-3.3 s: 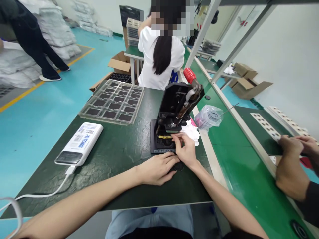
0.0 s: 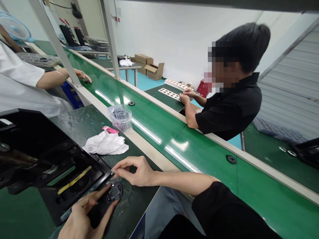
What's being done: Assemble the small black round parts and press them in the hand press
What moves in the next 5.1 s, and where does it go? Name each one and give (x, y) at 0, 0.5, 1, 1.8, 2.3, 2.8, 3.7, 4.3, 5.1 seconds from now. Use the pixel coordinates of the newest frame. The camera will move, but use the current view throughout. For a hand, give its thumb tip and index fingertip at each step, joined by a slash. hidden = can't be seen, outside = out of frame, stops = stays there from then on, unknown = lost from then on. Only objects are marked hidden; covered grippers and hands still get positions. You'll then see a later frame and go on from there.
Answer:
small black round part: (115, 193) (117, 195) (117, 196) (101, 222) (97, 235) (94, 238) (100, 233) (48, 225) (41, 231)
right hand: (133, 171)/(130, 171) (125, 178)/(133, 182) (127, 175)/(134, 180) (136, 180)/(138, 185) (134, 185)/(141, 191) (135, 190)/(139, 196) (140, 164)/(146, 170) (141, 164)/(143, 173) outside/(8, 89)

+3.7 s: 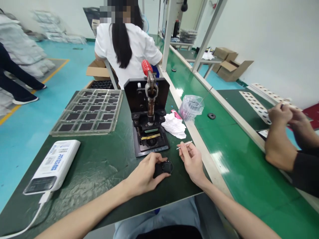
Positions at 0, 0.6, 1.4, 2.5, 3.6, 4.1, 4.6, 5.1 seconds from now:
small black round part: (165, 167) (150, 142) (147, 143) (147, 143) (225, 114) (235, 115) hidden hidden
small black round part: hidden hidden hidden hidden hidden hidden (222, 141) (167, 168)
left hand: (186, 175)/(181, 163) (170, 145)/(162, 139) (174, 148)/(155, 138) (172, 147)/(153, 138) (172, 147)/(158, 145) (171, 153)/(174, 155) (175, 160)/(179, 161) (186, 170)/(186, 159)
right hand: (199, 143)/(198, 151) (201, 144)/(195, 151) (156, 51)/(170, 57) (187, 54)/(186, 74) (247, 123)/(255, 125) (258, 126)/(261, 129) (242, 143)/(248, 147) (189, 174)/(191, 165)

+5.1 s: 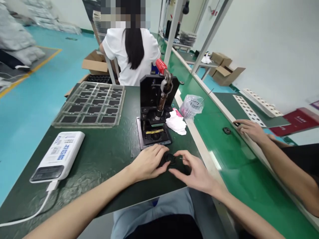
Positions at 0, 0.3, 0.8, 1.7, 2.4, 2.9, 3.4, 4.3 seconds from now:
small black round part: (170, 160) (168, 158) (166, 169) (166, 164) (167, 167) (167, 167) (168, 164) (172, 167)
bunch of thin metal pins: hidden hidden hidden hidden (174, 157) (174, 159) (188, 147) (180, 157)
left hand: (188, 162)/(188, 152) (188, 165)/(189, 155) (191, 177)/(187, 168) (191, 172)/(188, 155) (190, 172)/(186, 154) (190, 171)/(186, 155) (190, 171)/(185, 154) (191, 171)/(188, 154)
right hand: (191, 165)/(193, 158) (202, 138)/(194, 142) (177, 129)/(173, 133) (183, 126)/(180, 130) (190, 154)/(191, 159) (190, 157)/(193, 165) (201, 145)/(199, 148) (192, 154)/(193, 159)

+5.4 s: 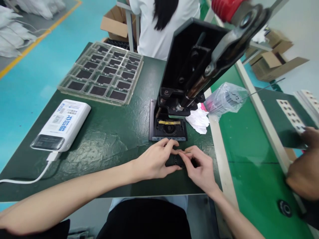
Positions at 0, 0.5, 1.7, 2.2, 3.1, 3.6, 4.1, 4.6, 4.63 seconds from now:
small black round part: (175, 161) (177, 158) (177, 156) (177, 156) (165, 126) (163, 127) (165, 124) stops
small black round part: hidden hidden hidden hidden (218, 111) (233, 128) (170, 188) (175, 187) (175, 186)
left hand: (197, 169)/(197, 149) (198, 168)/(198, 149) (197, 166)/(198, 151) (197, 164)/(198, 152) (189, 135)/(185, 130) (186, 130)/(183, 124) (193, 158)/(197, 159) (196, 180)/(207, 171) (196, 180)/(207, 171)
right hand: (202, 153)/(205, 163) (211, 148)/(212, 138) (206, 150)/(204, 154) (205, 153)/(204, 160) (245, 108)/(241, 115) (257, 131)/(250, 130) (205, 176)/(197, 176) (238, 146)/(232, 146) (238, 146)/(234, 145)

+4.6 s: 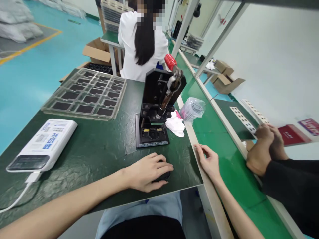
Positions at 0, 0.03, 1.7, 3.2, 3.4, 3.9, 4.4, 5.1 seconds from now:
small black round part: (153, 134) (153, 134) (153, 134) (225, 135) (232, 132) (220, 125) (230, 128) hidden
small black round part: (163, 175) (163, 175) (163, 178) (161, 160) (160, 156) (159, 156) (159, 158) (159, 160)
left hand: (185, 183)/(193, 172) (185, 183)/(193, 172) (187, 186)/(188, 168) (179, 175)/(184, 163) (182, 171)/(181, 156) (177, 171)/(184, 159) (175, 173)/(185, 159) (182, 177)/(183, 157)
right hand: (215, 146)/(212, 148) (215, 146)/(213, 146) (200, 46)/(194, 55) (241, 142)/(247, 138) (249, 138)/(253, 135) (238, 132)/(239, 130) (247, 130)/(251, 129) (214, 147)/(213, 149)

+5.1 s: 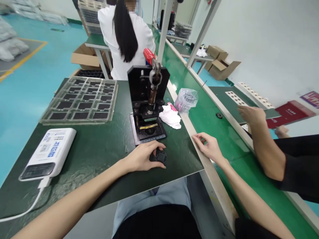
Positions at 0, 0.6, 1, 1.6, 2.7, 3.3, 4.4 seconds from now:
small black round part: (159, 156) (159, 159) (161, 161) (164, 164) (165, 162) stops
bunch of thin metal pins: hidden (207, 140) (168, 136) hidden (171, 155) (181, 148) (173, 156)
right hand: (211, 137)/(211, 139) (223, 135)/(222, 136) (182, 133)/(183, 136) (174, 124)/(175, 128) (187, 152)/(187, 156) (195, 141)/(194, 139) (188, 153)/(185, 155)

